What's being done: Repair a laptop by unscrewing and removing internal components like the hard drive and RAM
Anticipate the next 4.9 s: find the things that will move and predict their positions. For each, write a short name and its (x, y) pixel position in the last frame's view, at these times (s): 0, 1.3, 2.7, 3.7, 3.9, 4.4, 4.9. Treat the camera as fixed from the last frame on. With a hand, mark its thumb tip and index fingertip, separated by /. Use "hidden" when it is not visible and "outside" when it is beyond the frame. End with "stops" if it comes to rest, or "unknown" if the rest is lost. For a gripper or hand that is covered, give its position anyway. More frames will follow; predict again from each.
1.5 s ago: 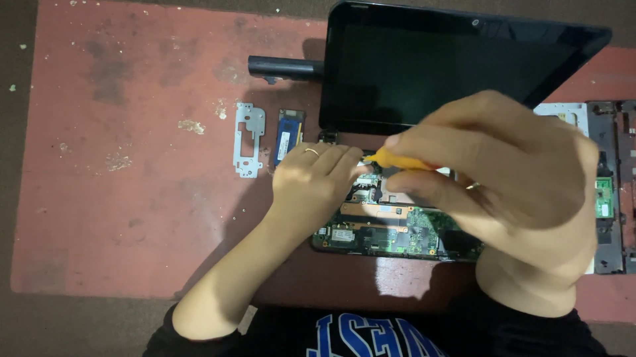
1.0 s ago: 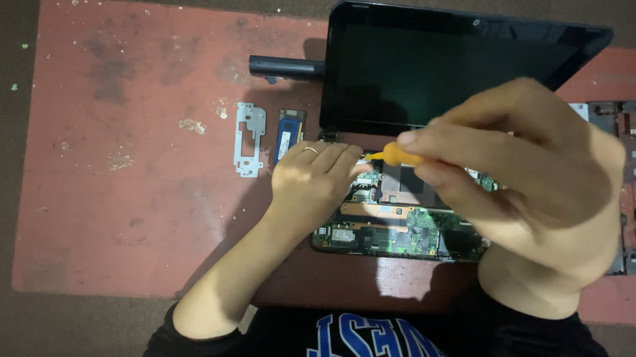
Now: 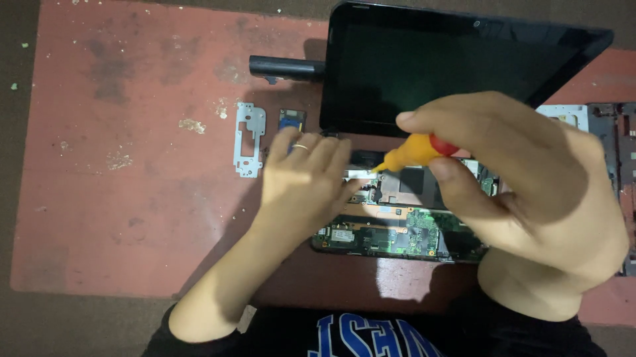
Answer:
yellow screwdriver with red cap: (409, 154) (409, 147) (415, 145) (441, 122) (424, 117) (422, 128) (481, 107)
hard drive in silver caddy: (358, 175) (345, 159) stops
left hand: (368, 173)/(345, 151) (353, 163)/(325, 162) (354, 162)/(328, 162) (353, 162)/(323, 168) (351, 162)/(325, 167) (353, 163)/(323, 164) (345, 162)/(326, 162)
right hand: (438, 150)/(413, 121) (405, 153)/(401, 135) (404, 157)/(394, 125) (408, 123)/(441, 111) (398, 88)/(446, 114) (405, 133)/(404, 126) (432, 107)/(486, 65)

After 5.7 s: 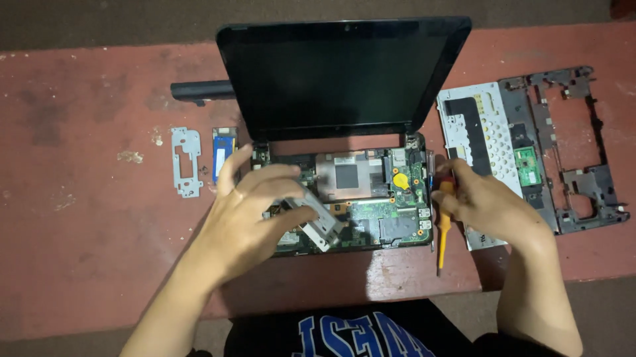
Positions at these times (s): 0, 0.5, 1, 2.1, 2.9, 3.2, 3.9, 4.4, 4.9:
yellow screwdriver with red cap: (444, 220) (431, 200) stops
hard drive in silver caddy: (313, 218) (327, 228) (326, 236) (353, 178) stops
left hand: (314, 215)/(306, 203) (305, 219)/(332, 240) (310, 222)/(326, 229) (328, 209)/(311, 157) (325, 208)/(314, 158) (324, 207)/(315, 161) (323, 208)/(311, 154) stops
right hand: (436, 198)/(437, 183) (379, 210)/(367, 187) (336, 217)/(339, 219) (361, 170)/(374, 187) (360, 169)/(370, 178) stops

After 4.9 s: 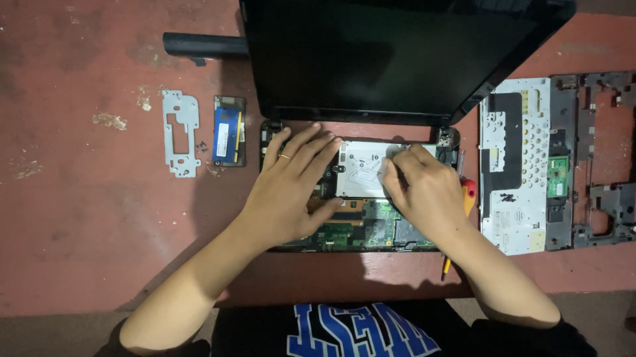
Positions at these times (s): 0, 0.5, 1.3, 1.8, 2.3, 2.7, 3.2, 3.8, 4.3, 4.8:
yellow screwdriver with red cap: (466, 208) (466, 208) (466, 208) (466, 208) (534, 205) (414, 215) (439, 170) (467, 231) (446, 238) (460, 262)
tiny screw: hidden hidden hidden hidden (167, 232) (161, 230) (248, 210) (360, 184) (353, 176) (359, 185)
left hand: (342, 201)/(338, 142) (343, 200)/(337, 143) (342, 202)/(337, 144) (342, 206)/(333, 157) (155, 254)/(138, 229) (155, 227)/(156, 231) (307, 172)/(321, 178) (345, 175)/(354, 170) (342, 174)/(352, 172) (348, 186)/(360, 181)
right hand: (385, 164)/(395, 167) (385, 165)/(395, 172) (391, 163)/(400, 165) (467, 197)/(482, 184) (525, 216)/(535, 199) (460, 182)/(465, 130) (465, 158)/(515, 111) (453, 221)/(524, 255) (456, 241)/(485, 271) (441, 255)/(497, 297)

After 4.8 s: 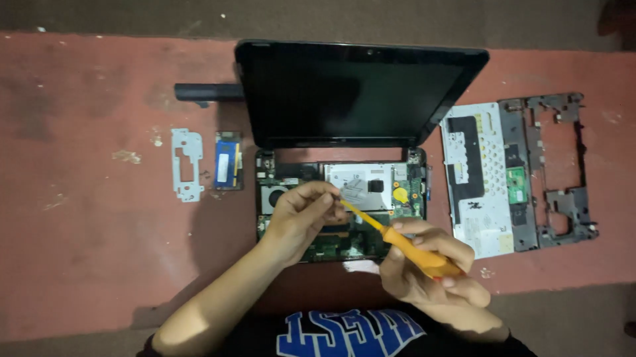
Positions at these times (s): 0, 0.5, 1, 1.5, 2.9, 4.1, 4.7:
yellow screwdriver with red cap: (402, 244) (485, 134) (462, 112) (483, 132) (491, 161) (427, 156) (400, 144)
tiny screw: (339, 197) (404, 165) (401, 160) hidden hidden hidden hidden
left hand: (329, 199)/(340, 194) (368, 229)/(366, 202) (361, 217)/(365, 200) (357, 215)/(362, 200) (430, 157)/(440, 158) (434, 170)/(444, 157) (427, 173)/(449, 125)
right hand: (403, 248)/(441, 275) (454, 178)/(504, 180) (433, 166)/(460, 168) (407, 156)/(436, 152) (451, 169)/(436, 151) (424, 141)/(474, 165) (436, 136)/(466, 142)

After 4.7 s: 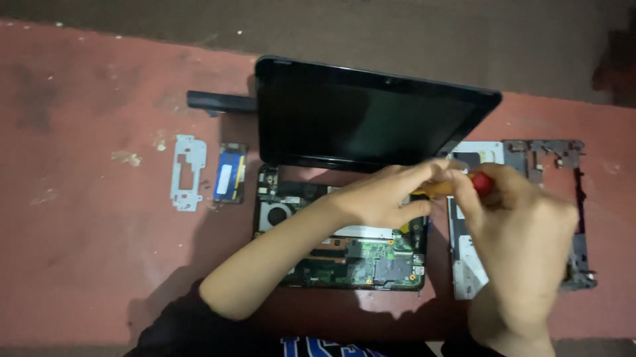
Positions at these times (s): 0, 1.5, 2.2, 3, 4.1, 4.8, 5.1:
yellow screwdriver with red cap: (442, 187) (446, 179) (449, 197) (396, 222) (395, 269) (395, 277) (400, 283)
left hand: (435, 208)/(460, 162) (422, 180)/(412, 188) (255, 230)/(260, 198) (174, 247)/(169, 254) (314, 231)/(318, 227) (310, 232)/(313, 229) (309, 232)/(311, 228)
right hand: (448, 172)/(477, 180) (432, 207)/(444, 158) (458, 190)/(481, 186) (403, 209)/(431, 213) (403, 272)/(445, 293) (402, 279)/(441, 306) (405, 296)/(457, 312)

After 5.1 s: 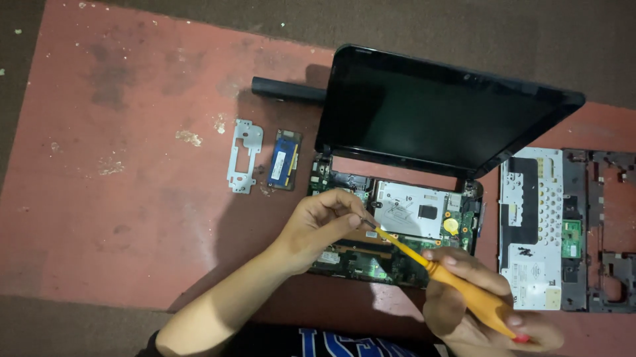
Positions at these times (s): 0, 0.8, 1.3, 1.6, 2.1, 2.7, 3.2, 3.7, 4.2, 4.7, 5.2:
yellow screwdriver with red cap: (449, 280) (441, 286) (468, 261) (605, 278) (535, 269) (494, 253) (499, 248) (498, 244) (510, 254) (505, 252) (506, 261)
tiny screw: (372, 225) (367, 227) (377, 226) (497, 223) (466, 237) (456, 235) hidden hidden hidden hidden hidden
left hand: (360, 221)/(361, 218) (357, 222)/(359, 219) (367, 230)/(372, 226) (382, 241)/(389, 226) (392, 242)/(396, 235) (390, 242)/(394, 235) (415, 252)/(431, 232) (482, 253)/(500, 240) (499, 284)/(495, 248) (501, 253)/(504, 251) (488, 266)/(507, 250)
right hand: (452, 294)/(516, 313) (478, 336)/(492, 323) (474, 269)/(532, 276) (633, 279)/outside (526, 263)/(587, 280) (477, 248)/(488, 254) (506, 263)/(497, 248) (546, 282)/(525, 258) (507, 251)/(549, 266) (520, 284)/(515, 273) (556, 301)/(516, 247)

